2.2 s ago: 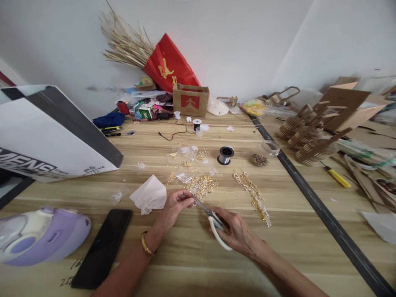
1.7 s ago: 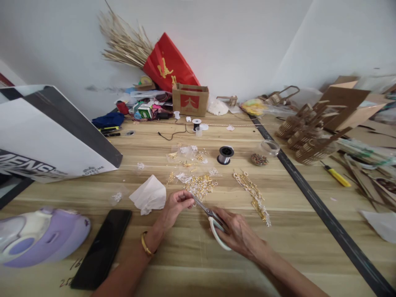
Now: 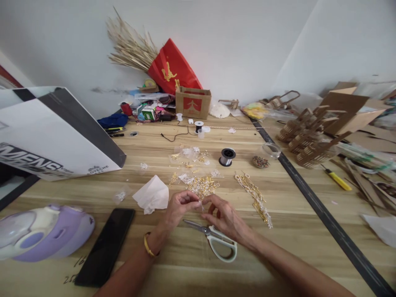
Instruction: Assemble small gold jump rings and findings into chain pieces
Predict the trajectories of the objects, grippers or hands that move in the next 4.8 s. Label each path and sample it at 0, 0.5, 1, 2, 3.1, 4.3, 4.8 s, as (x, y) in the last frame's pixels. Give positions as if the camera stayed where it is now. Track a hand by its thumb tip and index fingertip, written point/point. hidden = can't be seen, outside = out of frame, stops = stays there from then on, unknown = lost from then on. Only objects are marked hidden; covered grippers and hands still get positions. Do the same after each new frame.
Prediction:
thin gold beaded wire strand: (202, 203) (206, 206) (206, 205) (206, 201) (208, 205) (212, 206) (212, 206)
left hand: (202, 205)/(199, 201) (207, 211)/(204, 203) (203, 207)/(205, 207) (199, 204)/(203, 200) (201, 207)/(200, 208) (197, 212)/(200, 216) (196, 215)/(198, 218)
right hand: (203, 216)/(202, 206) (207, 206)/(208, 210) (212, 204)/(212, 206) (215, 204)/(210, 203) (219, 206)/(219, 209) (226, 200)/(226, 200) (229, 196)/(227, 199)

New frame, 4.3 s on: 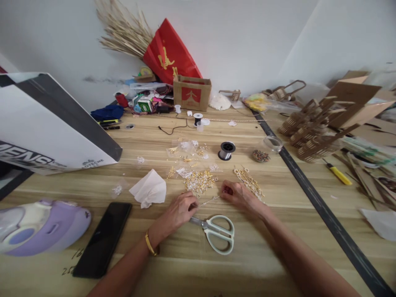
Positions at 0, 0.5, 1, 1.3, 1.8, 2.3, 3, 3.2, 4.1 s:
right hand: (223, 194)/(223, 195) (227, 191)/(225, 194) (228, 190)/(227, 192) (230, 189)/(229, 190) (219, 200)/(221, 204) (220, 199)/(218, 202) (214, 187)/(212, 188) (213, 188)/(211, 188) (229, 191)/(226, 192)

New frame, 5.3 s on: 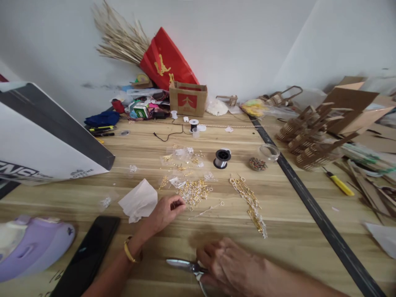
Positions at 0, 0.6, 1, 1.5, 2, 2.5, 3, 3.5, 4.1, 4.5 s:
tiny gold finding: hidden hidden hidden hidden hidden hidden (185, 193) (184, 189) (195, 195) (197, 207)
left hand: (185, 206)/(185, 209) (178, 189)/(181, 187) (175, 187)/(179, 185) (186, 191)/(188, 193) (189, 196)/(189, 200) (186, 198)/(187, 203) (185, 194)/(186, 197) (184, 191)/(184, 191) (196, 199)/(194, 196) (200, 210)/(197, 205)
right hand: (200, 277)/(204, 266) (191, 235)/(194, 236) (190, 237)/(195, 236) (190, 236)/(193, 236) (190, 237)/(194, 236) (190, 237)/(195, 237) (190, 236)/(194, 236) (190, 237)/(193, 236) (201, 212)/(201, 207) (199, 212)/(198, 211)

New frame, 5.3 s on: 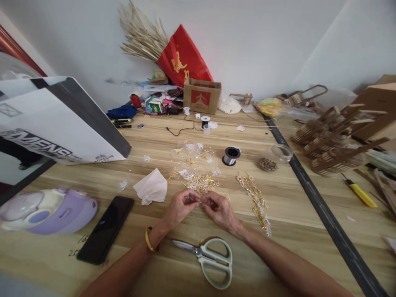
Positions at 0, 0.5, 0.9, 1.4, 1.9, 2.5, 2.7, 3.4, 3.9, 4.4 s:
tiny gold finding: (201, 201) (200, 202) (194, 195) (192, 189) (200, 202) (200, 202) (200, 203) (198, 209) (191, 213) (187, 211)
left hand: (201, 205)/(200, 200) (199, 205)/(198, 202) (195, 199)/(193, 194) (192, 193)/(195, 188) (203, 207)/(201, 206) (200, 204)/(200, 205) (200, 206)/(201, 208) (196, 212)/(196, 214) (188, 215)/(187, 219) (184, 212)/(183, 214)
right hand: (202, 204)/(201, 204) (203, 203)/(198, 203) (206, 199)/(202, 200) (207, 198)/(204, 198) (203, 205)/(201, 206) (201, 207)/(199, 204) (202, 206)/(199, 207) (199, 213)/(203, 217) (195, 219)/(197, 221) (196, 219)/(196, 220)

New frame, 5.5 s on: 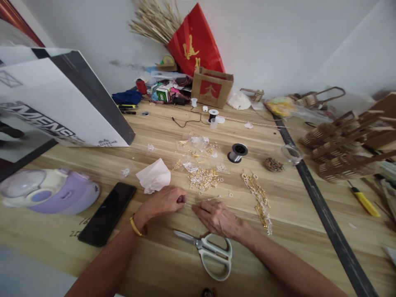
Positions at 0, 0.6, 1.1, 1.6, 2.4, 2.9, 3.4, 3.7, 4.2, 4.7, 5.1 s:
small gold jump ring: hidden hidden hidden hidden hidden hidden hidden (211, 181) (214, 184) (213, 189) (213, 188)
left hand: (181, 203)/(182, 206) (180, 204)/(181, 206) (180, 201)/(179, 204) (177, 201)/(177, 203) (178, 198)/(178, 201) (188, 194)/(187, 199) (196, 191)/(195, 196) (210, 187)/(212, 182) (212, 185)/(211, 191) (212, 193)/(212, 195) (211, 191)/(212, 190)
right hand: (200, 215)/(194, 212) (200, 215)/(194, 212) (200, 215)/(194, 211) (199, 215)/(193, 210) (209, 200)/(211, 203) (227, 186)/(226, 189) (224, 185)/(222, 185) (225, 185)/(224, 187) (221, 190)/(221, 194) (219, 193)/(219, 197) (219, 195)/(218, 199)

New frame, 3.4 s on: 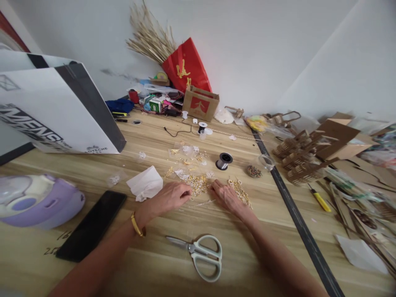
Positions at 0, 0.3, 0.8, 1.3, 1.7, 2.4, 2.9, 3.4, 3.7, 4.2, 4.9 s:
small gold jump ring: hidden (202, 186) (205, 188) (205, 193) (204, 191) (203, 193) (203, 197) (201, 190) (194, 191) hidden hidden
left hand: (189, 195)/(188, 200) (202, 191)/(204, 187) (204, 189)/(203, 195) (204, 196)/(204, 198) (203, 194)/(203, 194) (204, 195)/(200, 198) (204, 197)/(201, 199) (203, 192)/(200, 195) (194, 191)/(194, 195) (191, 205)/(190, 208) (190, 206)/(189, 209)
right hand: (213, 190)/(211, 190) (215, 189)/(214, 191) (211, 194)/(212, 197) (209, 197)/(209, 200) (209, 198)/(209, 202) (211, 204)/(210, 199) (204, 200)/(203, 196) (205, 193)/(203, 196) (202, 197)/(199, 198) (198, 203)/(195, 203) (196, 205)/(195, 206)

